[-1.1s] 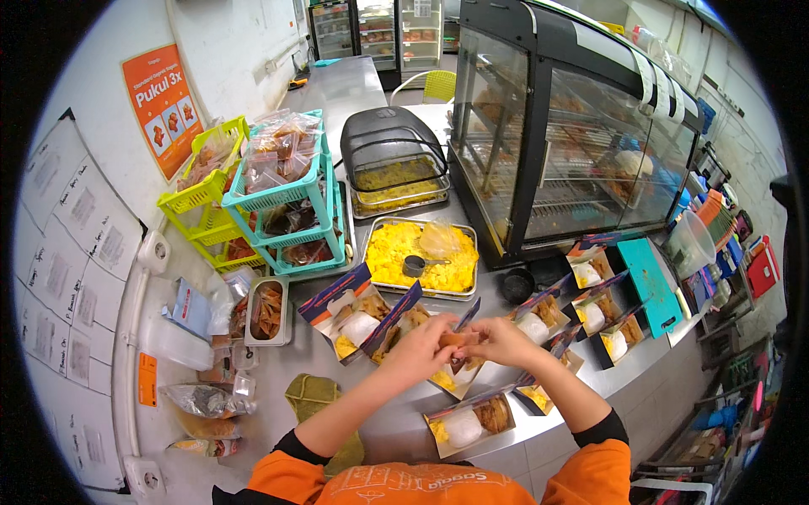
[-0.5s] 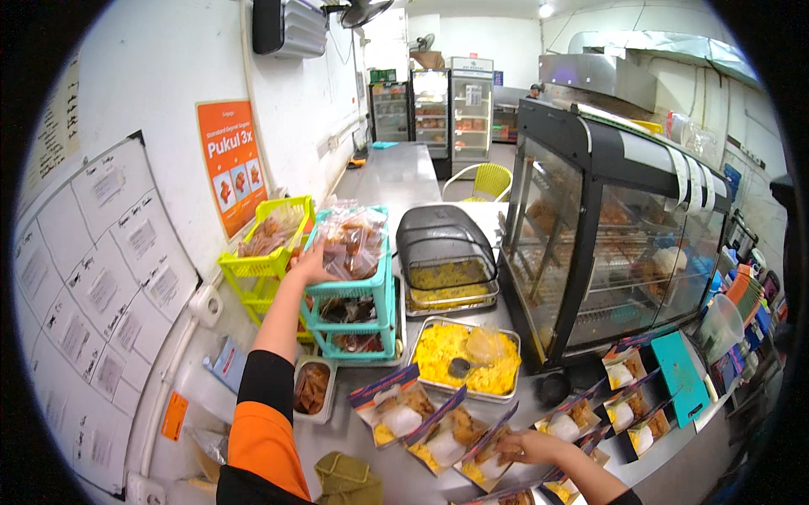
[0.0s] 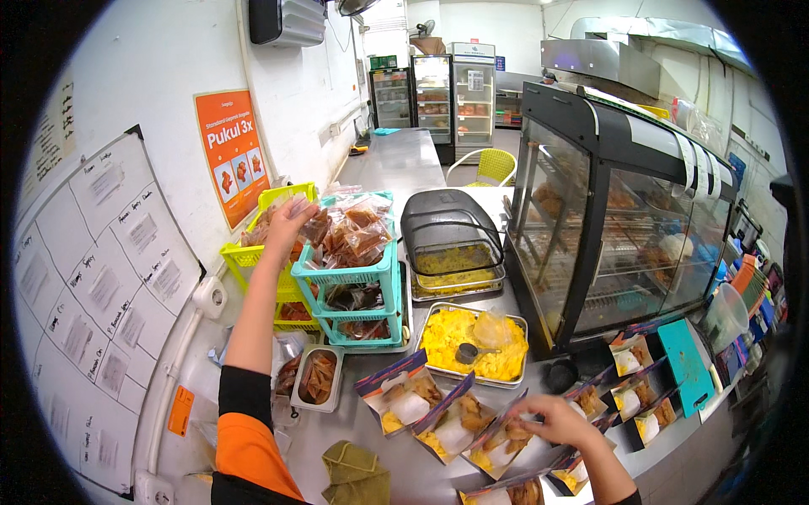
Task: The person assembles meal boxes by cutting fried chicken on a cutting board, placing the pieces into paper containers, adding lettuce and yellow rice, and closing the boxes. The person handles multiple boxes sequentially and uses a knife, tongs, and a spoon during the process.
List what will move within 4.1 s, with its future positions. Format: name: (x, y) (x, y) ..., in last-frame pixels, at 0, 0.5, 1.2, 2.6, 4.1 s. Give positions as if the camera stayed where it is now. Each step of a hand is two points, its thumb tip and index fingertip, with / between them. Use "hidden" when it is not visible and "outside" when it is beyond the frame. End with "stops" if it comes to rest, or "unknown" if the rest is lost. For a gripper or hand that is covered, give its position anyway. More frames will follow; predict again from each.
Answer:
small clear packet of brown sauce: (307, 221) (486, 455) (547, 493) (524, 494) (524, 494)
bunch of brown sauce packets: hidden hidden hidden (323, 210) (522, 477)
left hand: (315, 208)/(313, 205) (497, 448)/(462, 453) outside/(560, 492) (313, 194)/(320, 189) (502, 472)/(521, 457)
right hand: (516, 426)/(510, 410) (513, 473)/(513, 449) outside/(559, 494) (498, 357)/(504, 337) (655, 383)/(650, 378)

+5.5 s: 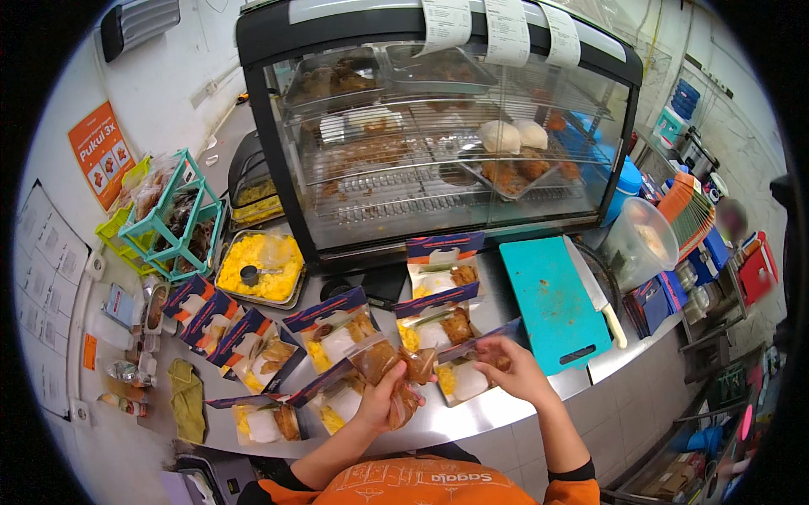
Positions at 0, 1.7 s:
left hand: (399, 363)/(415, 355) (173, 131)/(171, 117)
right hand: (477, 370)/(478, 347) (505, 363)/(510, 347)

